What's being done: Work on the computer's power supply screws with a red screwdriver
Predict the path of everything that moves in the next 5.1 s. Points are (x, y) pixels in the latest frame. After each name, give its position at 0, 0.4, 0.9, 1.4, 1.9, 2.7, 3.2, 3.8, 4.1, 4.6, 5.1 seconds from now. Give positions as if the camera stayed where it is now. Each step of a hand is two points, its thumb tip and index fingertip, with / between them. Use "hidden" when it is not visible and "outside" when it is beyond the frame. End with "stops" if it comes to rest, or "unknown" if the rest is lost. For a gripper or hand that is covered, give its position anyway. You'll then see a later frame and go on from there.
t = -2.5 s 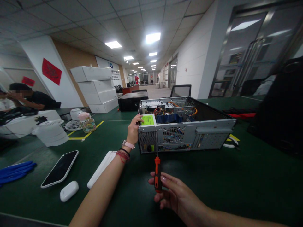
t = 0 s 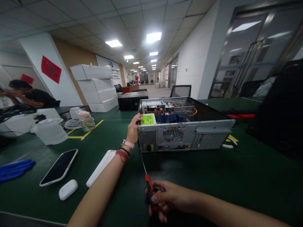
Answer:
red and black screwdriver: (148, 180) (150, 176) stops
right hand: (154, 202)/(149, 193) (155, 192)/(148, 186) (155, 193)/(148, 187) (154, 194)/(149, 187) (153, 193)/(148, 187) (153, 193)/(148, 187) (152, 192)/(149, 186) (155, 190)/(145, 187) (153, 189)/(146, 186) (152, 186)/(149, 188) (155, 187)/(145, 187)

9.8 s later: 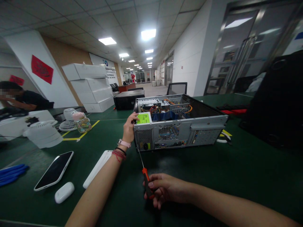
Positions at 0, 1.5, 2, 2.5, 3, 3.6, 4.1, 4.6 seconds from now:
right hand: (150, 186)/(146, 184) (149, 189)/(143, 183) (149, 189)/(144, 184) (147, 190)/(149, 181) (148, 188)/(143, 183) (149, 188)/(143, 184) (144, 191)/(146, 184) (143, 190)/(139, 185)

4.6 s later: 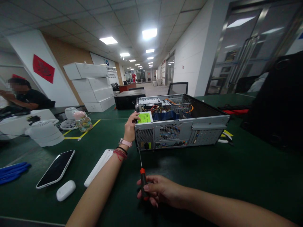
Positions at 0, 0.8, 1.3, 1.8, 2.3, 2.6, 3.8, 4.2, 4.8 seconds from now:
right hand: (144, 189)/(140, 184) (145, 188)/(145, 182) (146, 187)/(140, 181) (146, 189)/(145, 182) (147, 188)/(141, 183) (146, 186)/(147, 182) (146, 188)/(145, 183) (148, 186)/(141, 182) (148, 191)/(140, 183)

